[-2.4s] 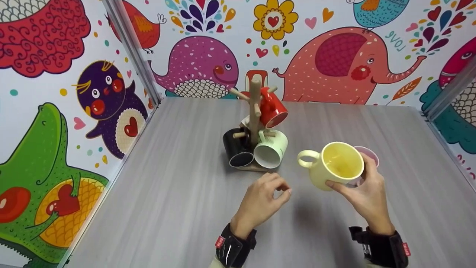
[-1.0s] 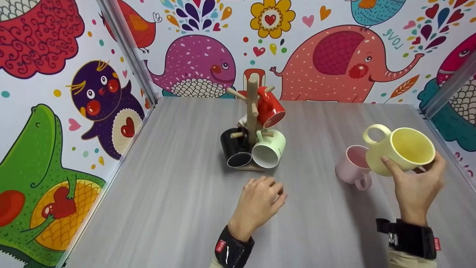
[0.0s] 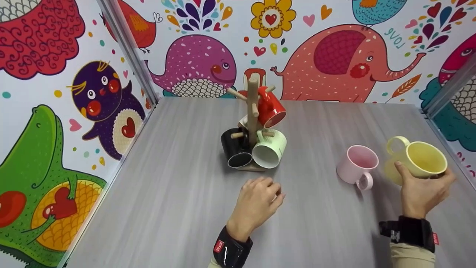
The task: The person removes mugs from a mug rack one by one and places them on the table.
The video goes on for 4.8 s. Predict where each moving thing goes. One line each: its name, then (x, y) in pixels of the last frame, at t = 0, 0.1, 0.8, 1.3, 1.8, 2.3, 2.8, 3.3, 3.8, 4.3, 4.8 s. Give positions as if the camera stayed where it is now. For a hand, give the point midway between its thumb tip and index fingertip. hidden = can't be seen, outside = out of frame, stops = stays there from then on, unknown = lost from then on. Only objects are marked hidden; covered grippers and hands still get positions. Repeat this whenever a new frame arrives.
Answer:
yellow mug: (416, 162) (414, 164) (405, 169) (401, 169) (399, 172) stops
left hand: (280, 198) (280, 198) (277, 196) (276, 195) (276, 196) (276, 197) (276, 197) (276, 196) (275, 195) (273, 195) (272, 192)
right hand: (422, 165) (419, 167) (411, 173) (406, 173) (403, 176) (404, 177) (418, 170) (409, 161) (359, 164) (325, 186) (325, 186)

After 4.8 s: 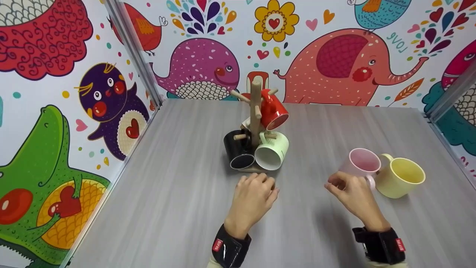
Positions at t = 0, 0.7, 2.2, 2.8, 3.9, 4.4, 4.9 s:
red mug with white inside: (273, 111) (273, 111) (274, 102) (276, 104) (292, 106) (292, 121) (280, 138)
left hand: (274, 193) (274, 163) (275, 106) (274, 105) (285, 112) (274, 132) (258, 154)
right hand: (327, 188) (327, 188) (330, 192) (333, 191) (338, 189) (333, 189) (336, 184)

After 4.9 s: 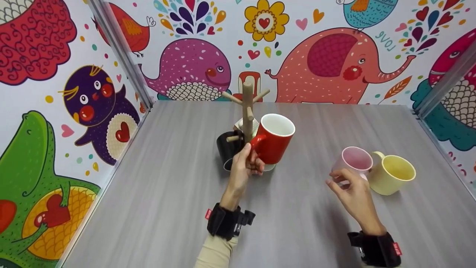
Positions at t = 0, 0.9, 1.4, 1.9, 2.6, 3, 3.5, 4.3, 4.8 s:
red mug with white inside: (273, 139) (242, 162) (241, 178) (242, 180) (255, 179) (265, 178) (280, 180) (298, 184) (304, 188)
left hand: (251, 156) (221, 191) (217, 206) (218, 207) (228, 205) (236, 204) (249, 203) (265, 204) (272, 207)
right hand: (329, 183) (328, 185) (326, 186) (327, 186) (327, 186) (323, 185) (319, 184) (315, 188) (309, 192)

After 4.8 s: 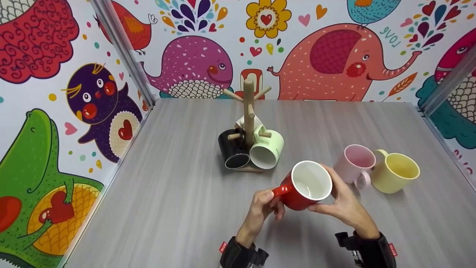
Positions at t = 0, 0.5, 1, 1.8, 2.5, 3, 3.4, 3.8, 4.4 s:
red mug with white inside: (306, 186) (306, 187) (307, 188) (329, 183) (345, 182) (342, 178) (333, 173) (328, 170) (326, 171)
left hand: (273, 204) (273, 205) (276, 202) (273, 191) (270, 193) stops
right hand: (311, 190) (310, 191) (311, 191) (334, 187) (350, 184) (347, 181) (336, 176) (332, 172) (331, 175)

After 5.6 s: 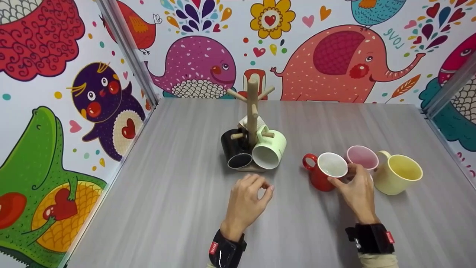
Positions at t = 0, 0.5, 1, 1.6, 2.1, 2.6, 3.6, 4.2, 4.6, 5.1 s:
left hand: (270, 192) (267, 190) (263, 190) (263, 188) (261, 185) (253, 161) (246, 143) (250, 143) (248, 143) (244, 144)
right hand: (339, 177) (330, 176) (307, 194) stops

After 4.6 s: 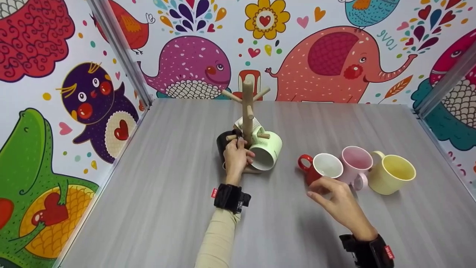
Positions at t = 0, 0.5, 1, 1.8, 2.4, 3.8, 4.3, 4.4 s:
black mug: (228, 146) (228, 146) (227, 146) (221, 154) (218, 161) (242, 168) (256, 173) (259, 174)
left hand: (244, 144) (240, 145) (232, 147) (218, 158) (204, 171) (210, 187) (217, 192) (219, 193)
right hand: (309, 195) (306, 195) (306, 194) (306, 195) (308, 195) (314, 190) stops

